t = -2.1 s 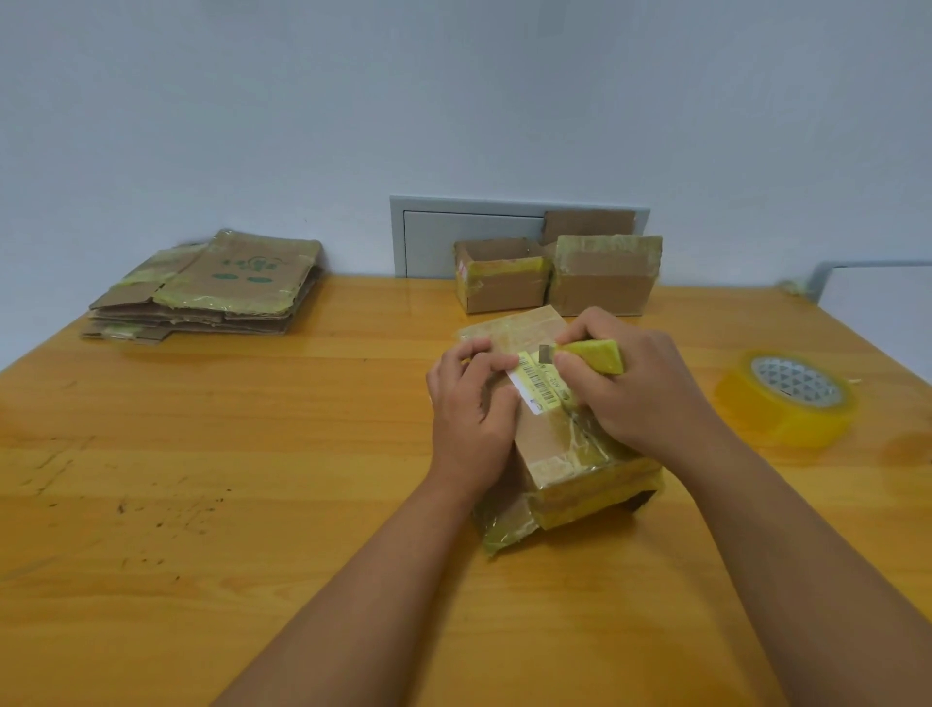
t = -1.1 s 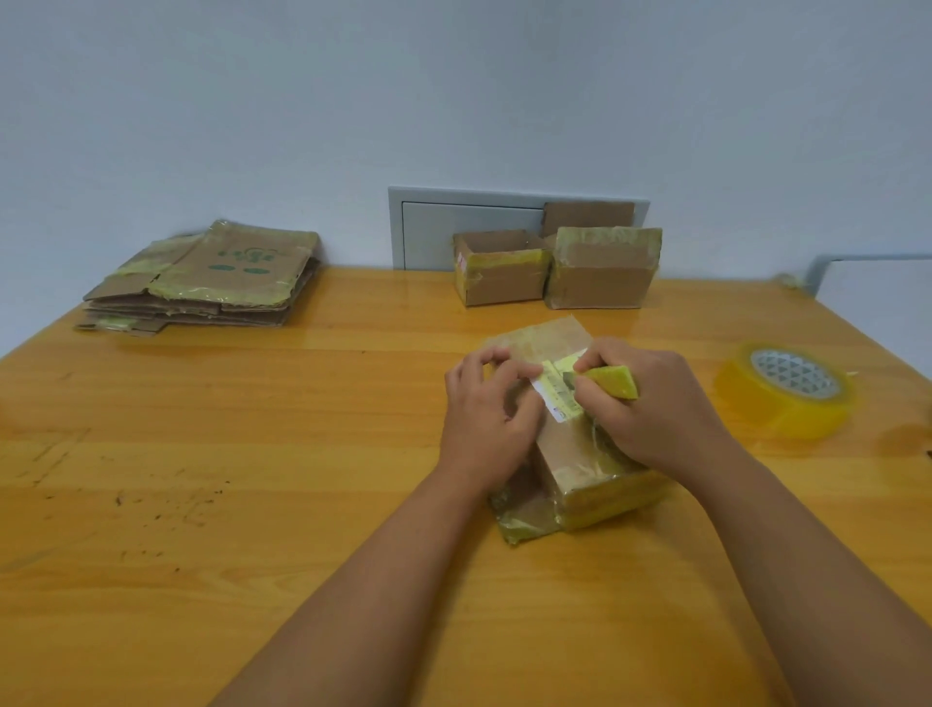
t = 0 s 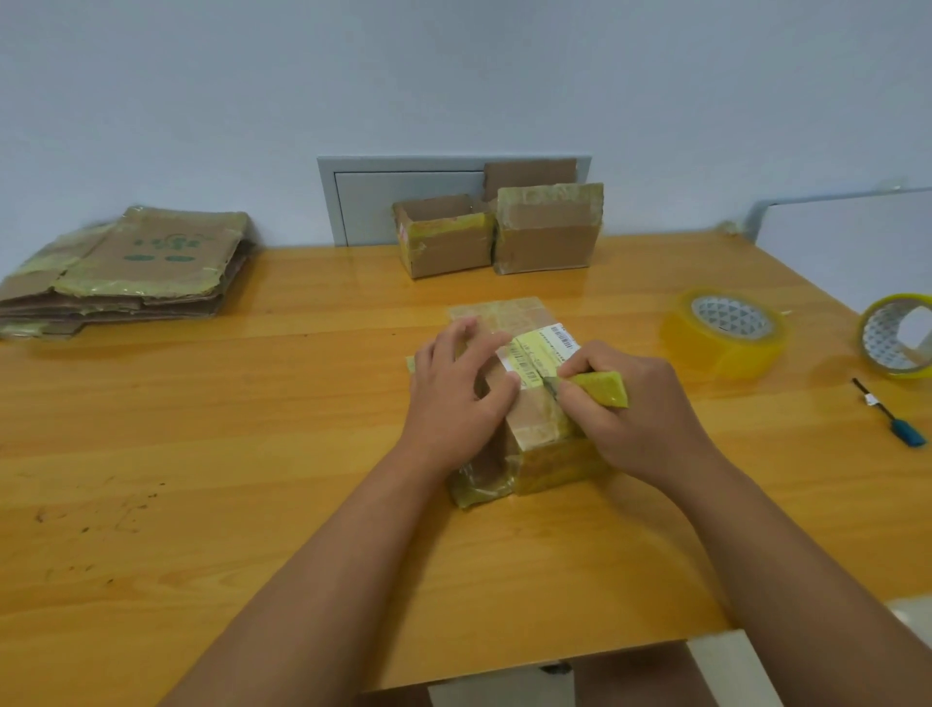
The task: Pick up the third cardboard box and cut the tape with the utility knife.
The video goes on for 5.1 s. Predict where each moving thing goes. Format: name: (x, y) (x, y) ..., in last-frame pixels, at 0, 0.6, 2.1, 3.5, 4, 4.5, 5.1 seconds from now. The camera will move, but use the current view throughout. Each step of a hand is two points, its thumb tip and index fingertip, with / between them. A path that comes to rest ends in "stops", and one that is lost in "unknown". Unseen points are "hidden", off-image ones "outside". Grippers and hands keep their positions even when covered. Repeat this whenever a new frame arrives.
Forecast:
taped cardboard box with shipping label: (521, 399) (522, 398) (516, 396) (506, 386) (497, 398) (468, 383) (428, 381)
yellow utility knife: (591, 388) (617, 415) (634, 430) (682, 444) (605, 366) (598, 334) (566, 342)
left hand: (513, 376)/(515, 337) (531, 395)/(519, 368) (525, 390)/(517, 365) (498, 378)/(515, 372) (510, 391)/(532, 383) (502, 367)/(502, 358) (506, 356)/(474, 353)
right hand: (561, 384)/(562, 391) (585, 409)/(578, 414) (598, 417)/(591, 417) (647, 419)/(649, 409) (579, 346)/(580, 338) (575, 314)/(581, 311) (540, 330)/(546, 325)

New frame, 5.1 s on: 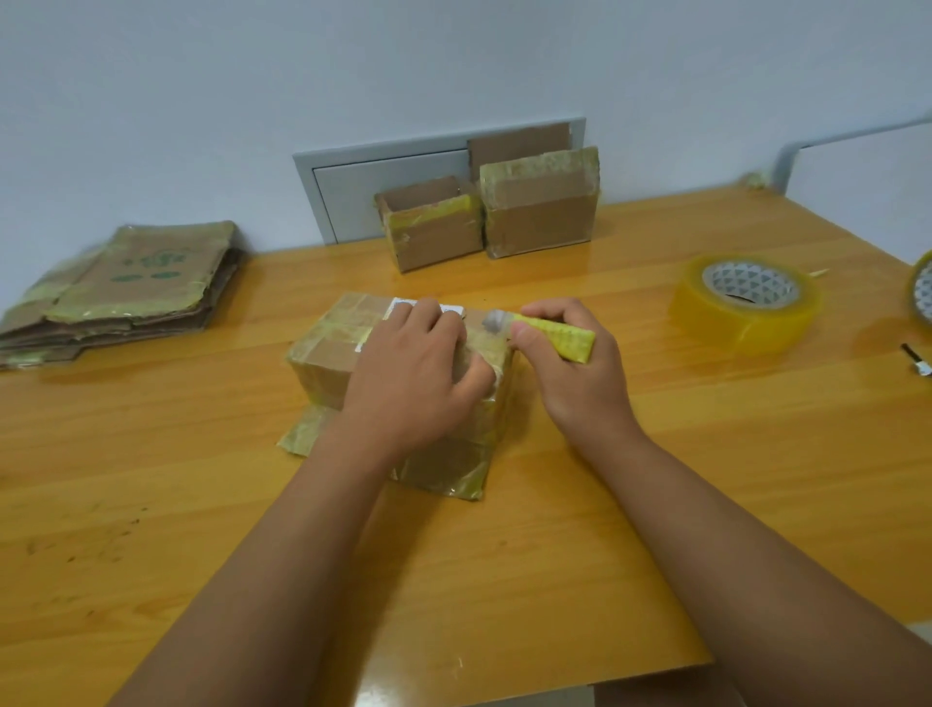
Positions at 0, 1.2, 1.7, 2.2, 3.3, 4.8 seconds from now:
taped cardboard box with shipping label: (399, 386) (366, 395) (369, 394) (371, 393) (379, 391) (401, 362)
yellow utility knife: (543, 334) (533, 349) (532, 353) (539, 359) (563, 336) (589, 314)
left hand: (480, 354)/(450, 351) (432, 339)/(429, 346) (435, 334)/(430, 343) (430, 329)/(428, 337) (492, 362)/(457, 344) (458, 330)/(439, 300)
right hand: (515, 322)/(518, 317) (507, 339)/(510, 338) (500, 348)/(506, 348) (504, 355)/(509, 356) (538, 318)/(540, 317) (569, 310)/(562, 309)

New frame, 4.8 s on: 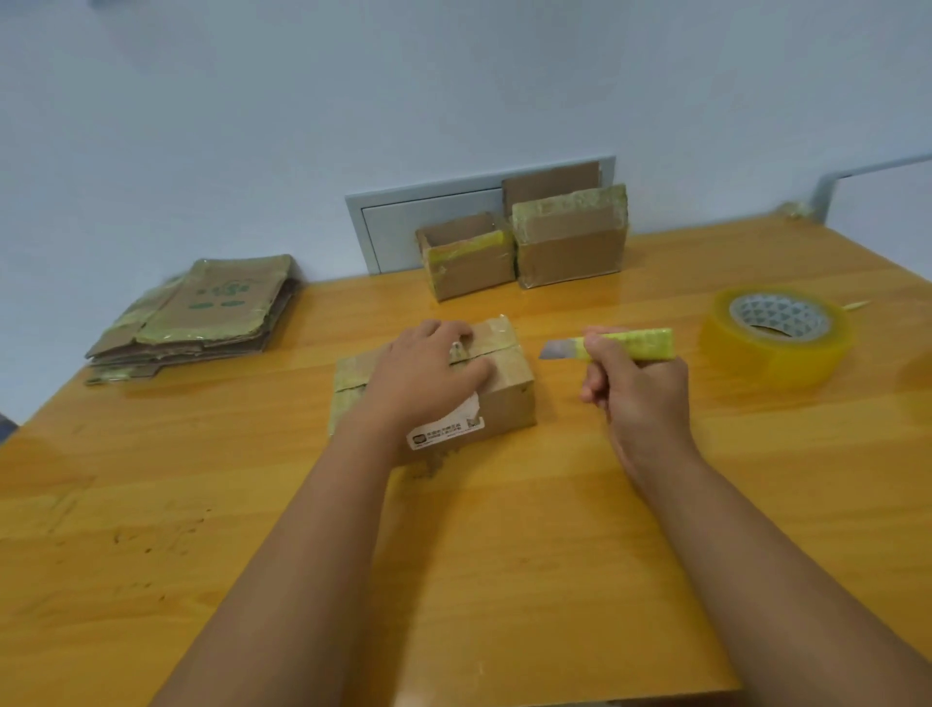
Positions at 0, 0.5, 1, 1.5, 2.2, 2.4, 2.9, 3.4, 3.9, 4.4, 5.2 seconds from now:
taped cardboard box with shipping label: (434, 386) (425, 412) (415, 415) (410, 419) (399, 417) (396, 421) (396, 422) (398, 420) stops
yellow utility knife: (610, 346) (607, 357) (578, 375) (570, 380) (552, 386) (555, 385) (559, 385) (592, 364) (567, 374) (558, 375) (560, 382)
left hand: (487, 358)/(470, 329) (488, 381)/(487, 349) (467, 364)/(468, 360) (467, 371)/(470, 357) (480, 389)/(493, 358) (470, 380)/(489, 353) (469, 370)/(490, 355) (485, 387)/(487, 350) (477, 373)/(481, 353) (477, 366)/(478, 351) (478, 359)/(477, 347)
right hand: (591, 341)/(584, 341) (583, 352)/(575, 378) (556, 370)/(538, 374) (553, 375)/(538, 375) (534, 374)/(525, 381) (538, 371)/(525, 384) (542, 374)/(529, 381) (575, 366)/(577, 356) (548, 367)/(545, 348) (540, 369)/(540, 354) (544, 380)/(538, 368)

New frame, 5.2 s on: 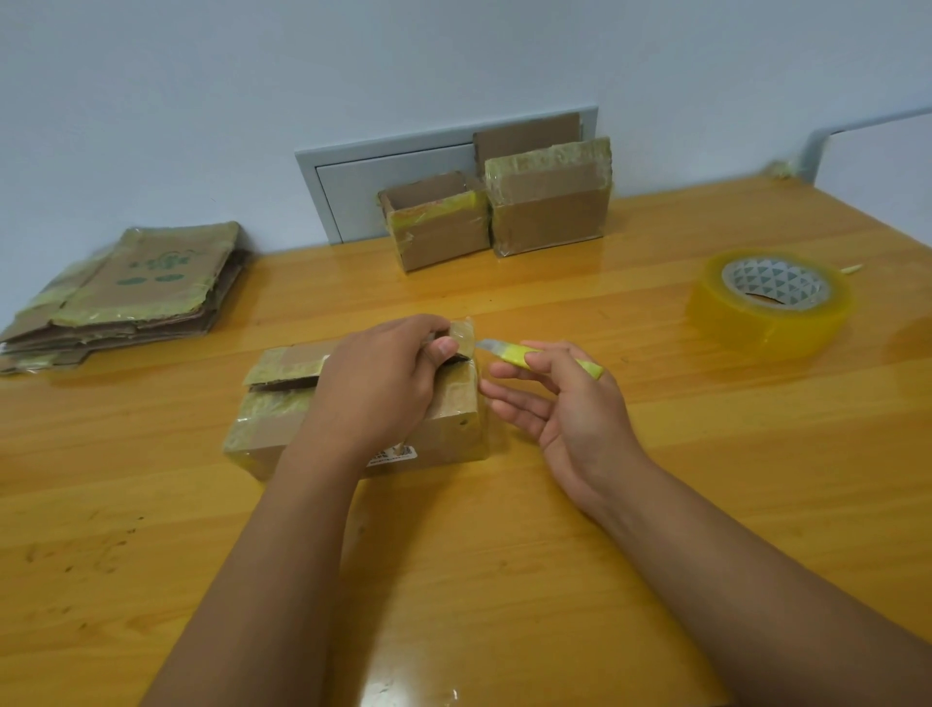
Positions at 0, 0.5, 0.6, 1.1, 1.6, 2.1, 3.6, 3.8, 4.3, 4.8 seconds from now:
taped cardboard box with shipping label: (358, 401) (359, 399) (359, 399) (359, 399) (359, 397) (361, 402) (350, 415) (348, 418) (348, 405) (354, 413)
yellow utility knife: (542, 360) (542, 359) (541, 360) (544, 364) (545, 367) (570, 349) (515, 402) (529, 412) (516, 388) (521, 364)
left hand: (449, 336)/(449, 323) (450, 332)/(450, 324) (450, 331)/(450, 323) (450, 333)/(450, 323) (450, 343)/(446, 323) (448, 346)/(451, 329) (414, 319)/(409, 344) (414, 328)/(414, 354) (413, 324)/(392, 312) (421, 339)/(423, 350)
right hand: (524, 358)/(517, 345) (523, 354)/(519, 346) (524, 358)/(518, 348) (528, 361)/(521, 351) (527, 365)/(524, 356) (551, 348)/(542, 336) (490, 411)/(466, 378) (504, 416)/(470, 372) (491, 393)/(478, 362) (497, 370)/(488, 338)

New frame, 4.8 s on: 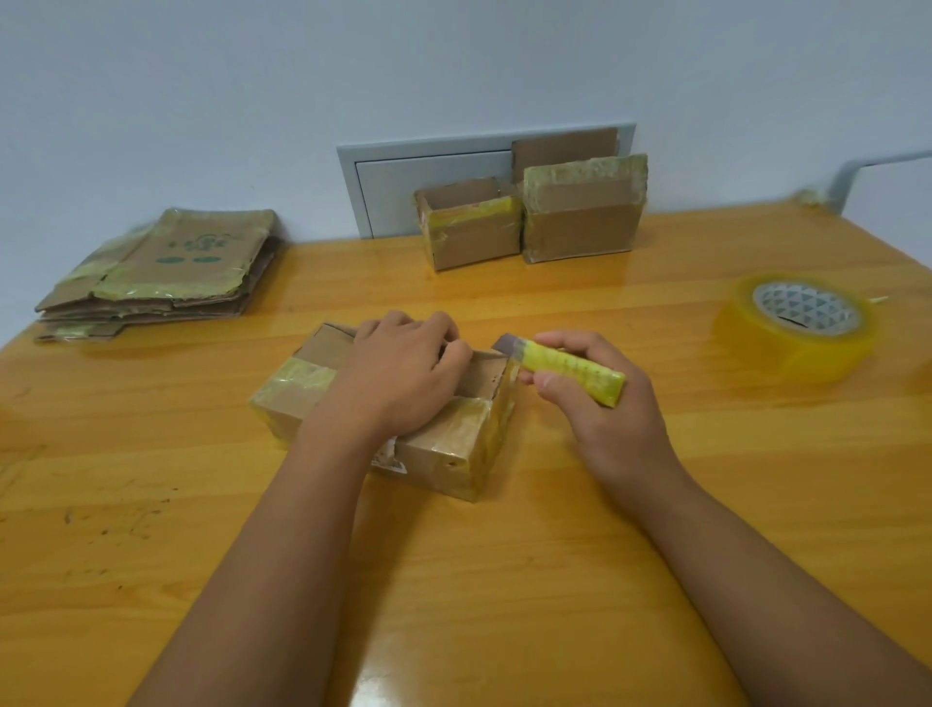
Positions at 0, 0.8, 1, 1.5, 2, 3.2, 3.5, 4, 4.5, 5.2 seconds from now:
taped cardboard box with shipping label: (389, 404) (392, 379) (393, 378) (390, 376) (389, 374) (392, 371) (392, 370) (391, 369) (410, 358) (463, 368)
yellow utility knife: (562, 367) (583, 361) (576, 367) (563, 375) (563, 380) (560, 378) (562, 385) (573, 387) (610, 353) (612, 321)
left hand: (460, 337)/(457, 348) (524, 439)/(496, 376) (525, 438)/(492, 377) (528, 436)/(492, 370) (528, 439)/(492, 368) (523, 425)/(485, 359) (524, 426)/(488, 354) (485, 337)/(481, 353) (523, 360)/(484, 361) (490, 409)/(536, 360)
right hand: (539, 372)/(532, 340) (566, 356)/(557, 342) (552, 360)/(546, 350) (538, 373)/(532, 362) (541, 381)/(531, 368) (535, 380)/(524, 366) (540, 391)/(523, 382) (555, 393)/(537, 388) (596, 354)/(585, 337) (589, 319)/(595, 284)

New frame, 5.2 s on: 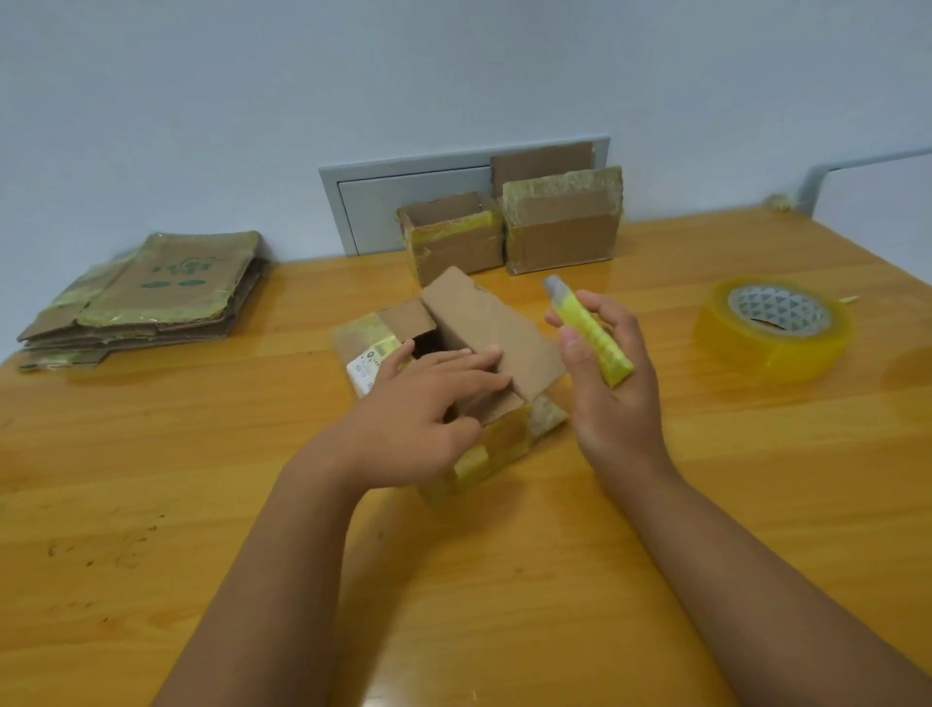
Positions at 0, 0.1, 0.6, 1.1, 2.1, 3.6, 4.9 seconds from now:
taped cardboard box with shipping label: (447, 382) (452, 383) (404, 404) (439, 394) (405, 403) (398, 399) (391, 382)
yellow utility knife: (590, 331) (550, 353) (576, 352) (593, 344) (586, 351) (554, 395) (542, 388)
left hand: (474, 421)/(519, 371) (456, 430)/(520, 383) (497, 391)/(453, 364) (460, 362)/(443, 388) (501, 379)/(488, 343) (496, 400)/(473, 351) (478, 397)/(460, 336)
right hand: (567, 329)/(571, 296) (534, 350)/(530, 317) (558, 338)/(558, 315) (573, 333)/(574, 311) (566, 338)/(563, 318) (527, 389)/(515, 375) (509, 384)/(510, 362)

